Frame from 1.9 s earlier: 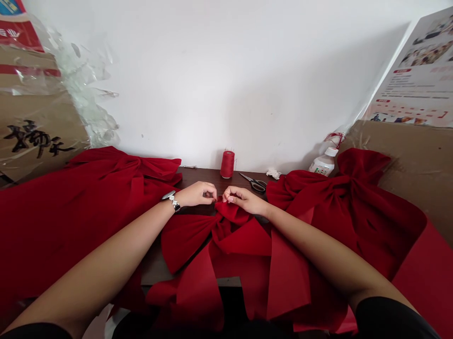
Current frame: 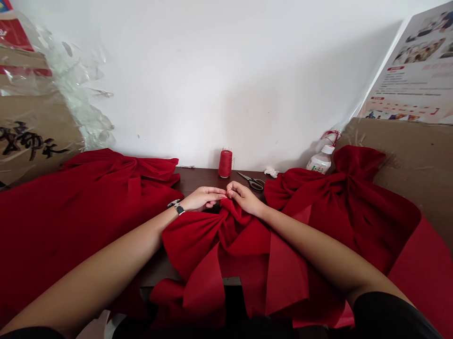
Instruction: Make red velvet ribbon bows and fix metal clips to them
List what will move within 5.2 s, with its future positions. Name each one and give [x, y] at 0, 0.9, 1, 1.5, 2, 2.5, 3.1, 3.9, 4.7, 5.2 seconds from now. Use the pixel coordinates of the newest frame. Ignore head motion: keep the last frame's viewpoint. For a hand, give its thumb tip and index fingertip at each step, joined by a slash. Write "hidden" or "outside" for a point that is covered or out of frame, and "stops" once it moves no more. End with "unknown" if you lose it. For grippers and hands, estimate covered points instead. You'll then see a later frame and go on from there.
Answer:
right hand: [228, 192]/[230, 195] [225, 191]/[227, 195] [224, 191]/[227, 194] [225, 196]/[226, 194] [226, 197]/[227, 195] [227, 196]/[227, 196] [225, 199]/[226, 198] [225, 200]/[226, 200] [224, 201]/[226, 200] [227, 194]/[225, 195]

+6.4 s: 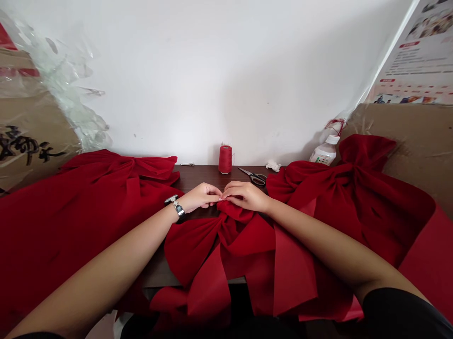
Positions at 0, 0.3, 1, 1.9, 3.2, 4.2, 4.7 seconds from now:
red velvet ribbon bow: [222, 229] [222, 229] [222, 230] [221, 230] [222, 231] [226, 227] [229, 242]
left hand: [225, 199]/[224, 202] [225, 201]/[224, 202] [221, 200]/[220, 202] [207, 205]/[209, 208] [225, 192]/[224, 194] [227, 191]/[224, 195] [233, 208]/[230, 215]
right hand: [228, 198]/[222, 202] [227, 200]/[223, 204] [227, 201]/[227, 203] [232, 204]/[231, 207] [223, 195]/[225, 194] [251, 180]/[251, 179] [260, 179]/[256, 177]

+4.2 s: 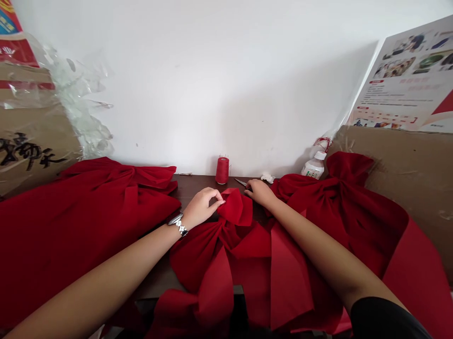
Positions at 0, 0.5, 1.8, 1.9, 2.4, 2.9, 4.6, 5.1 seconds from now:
red velvet ribbon bow: [222, 237] [224, 251] [214, 253] [214, 253] [214, 252] [213, 252] [210, 249] [210, 249]
black-handled scissors: [247, 186] [249, 187] [265, 161] [281, 153] [362, 123] [255, 203] [239, 191] [248, 181]
left hand: [224, 201]/[221, 205] [229, 218]/[226, 224] [221, 208]/[214, 212] [222, 208]/[214, 212] [223, 210]/[215, 214] [222, 207]/[214, 211] [204, 179]/[199, 184] unknown
right hand: [247, 191]/[247, 190] [255, 190]/[252, 189] [256, 169]/[266, 165] [266, 161]/[281, 158] [339, 131]/[346, 134] [261, 215]/[264, 206] [242, 199]/[245, 197] [244, 187]/[247, 184]

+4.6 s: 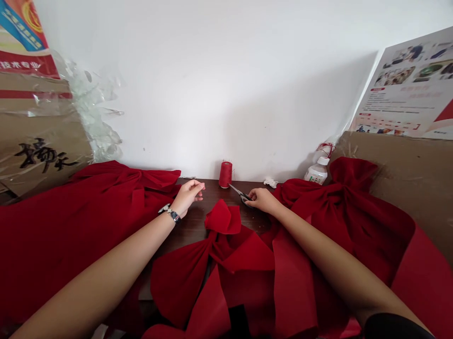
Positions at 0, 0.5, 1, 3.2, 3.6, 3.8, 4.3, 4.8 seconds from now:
red velvet ribbon bow: [214, 251] [214, 251] [214, 251] [210, 208] [217, 226] [217, 234] stops
black-handled scissors: [242, 195] [252, 185] [254, 190] hidden hidden [254, 192] stops
right hand: [245, 203]/[248, 201] [247, 190]/[250, 188] [255, 193]/[257, 191] [245, 186]/[233, 197] [252, 182]/[255, 189] [249, 181]/[250, 182] [235, 176]/[231, 179] [235, 165]/[233, 164]

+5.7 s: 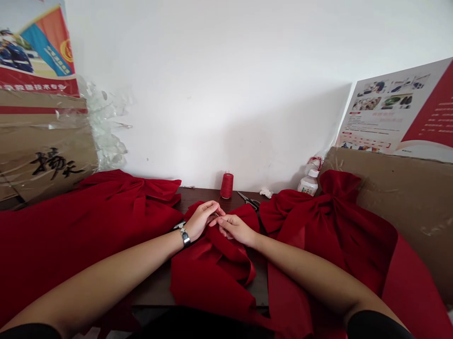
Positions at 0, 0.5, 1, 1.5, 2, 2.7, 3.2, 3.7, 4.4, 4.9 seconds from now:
left hand: [219, 204]/[219, 211] [211, 197]/[210, 203] [216, 201]/[218, 200] [217, 205]/[213, 198] [228, 215]/[224, 219] [228, 215]/[223, 220] [227, 215]/[224, 223] [228, 218]/[222, 225] [219, 207]/[222, 209] [224, 213]/[225, 218]
right hand: [217, 219]/[211, 228] [232, 203]/[229, 209] [230, 206]/[231, 210] [226, 212]/[227, 216] [225, 213]/[226, 217] [228, 210]/[227, 212] [229, 209]/[230, 213] [229, 209]/[231, 213] [229, 210]/[228, 214] [224, 210]/[226, 213]

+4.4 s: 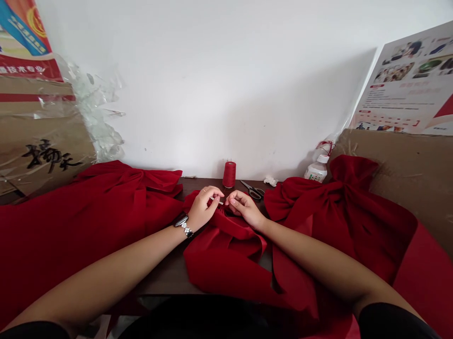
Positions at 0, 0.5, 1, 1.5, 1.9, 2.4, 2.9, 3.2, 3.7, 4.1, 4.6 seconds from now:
left hand: [221, 197]/[224, 198] [226, 203]/[227, 207] [226, 204]/[227, 209] [228, 199]/[220, 198] [227, 200]/[220, 198] [224, 197]/[220, 195] [225, 198]/[219, 195] [225, 198]/[219, 196] [224, 197]/[217, 193] stops
right hand: [231, 200]/[230, 204] [226, 200]/[228, 203] [227, 198]/[229, 202] [229, 199]/[230, 202] [229, 200]/[229, 202] [231, 201]/[226, 199] [232, 202]/[224, 198] [231, 203]/[222, 198] [232, 204]/[222, 197] [232, 206]/[221, 195] [233, 211]/[220, 195]

